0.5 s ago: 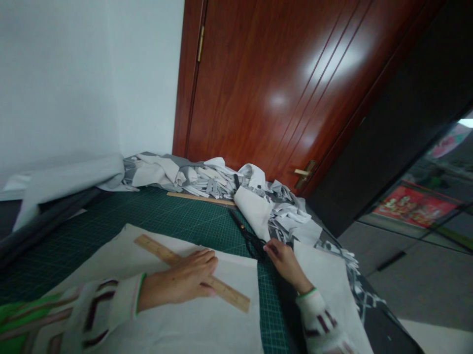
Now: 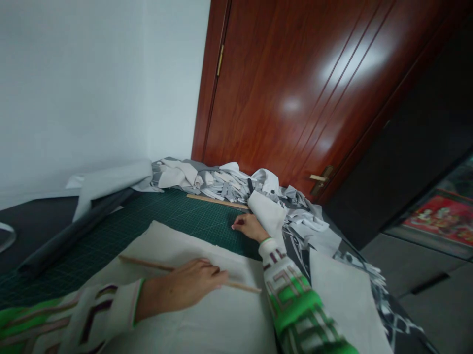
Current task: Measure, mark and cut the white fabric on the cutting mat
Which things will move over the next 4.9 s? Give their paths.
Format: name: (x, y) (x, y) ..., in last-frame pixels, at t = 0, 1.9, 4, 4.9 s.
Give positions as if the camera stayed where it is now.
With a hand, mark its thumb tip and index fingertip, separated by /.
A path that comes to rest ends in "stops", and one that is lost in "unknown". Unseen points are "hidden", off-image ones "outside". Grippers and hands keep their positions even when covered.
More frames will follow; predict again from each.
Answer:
wide wooden ruler: (189, 273) (166, 201) (154, 195) (154, 195)
large white fabric piece: (176, 303) (168, 309) (175, 309) (184, 306)
small pink tailor's chalk: (234, 227) (224, 228) hidden hidden
left hand: (215, 285)/(218, 285) (186, 211)/(192, 209) (201, 204)/(206, 202) (240, 327)/(249, 281)
right hand: (233, 228)/(233, 229) (246, 272)/(252, 279) outside/(254, 342) (283, 312)/(288, 327)

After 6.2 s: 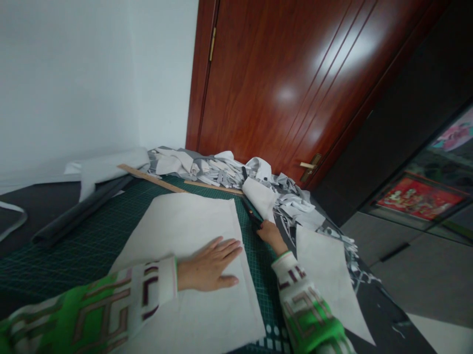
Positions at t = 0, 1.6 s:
black scissors: (254, 219) (268, 232)
right hand: (261, 230)/(262, 227) (266, 241)/(263, 239)

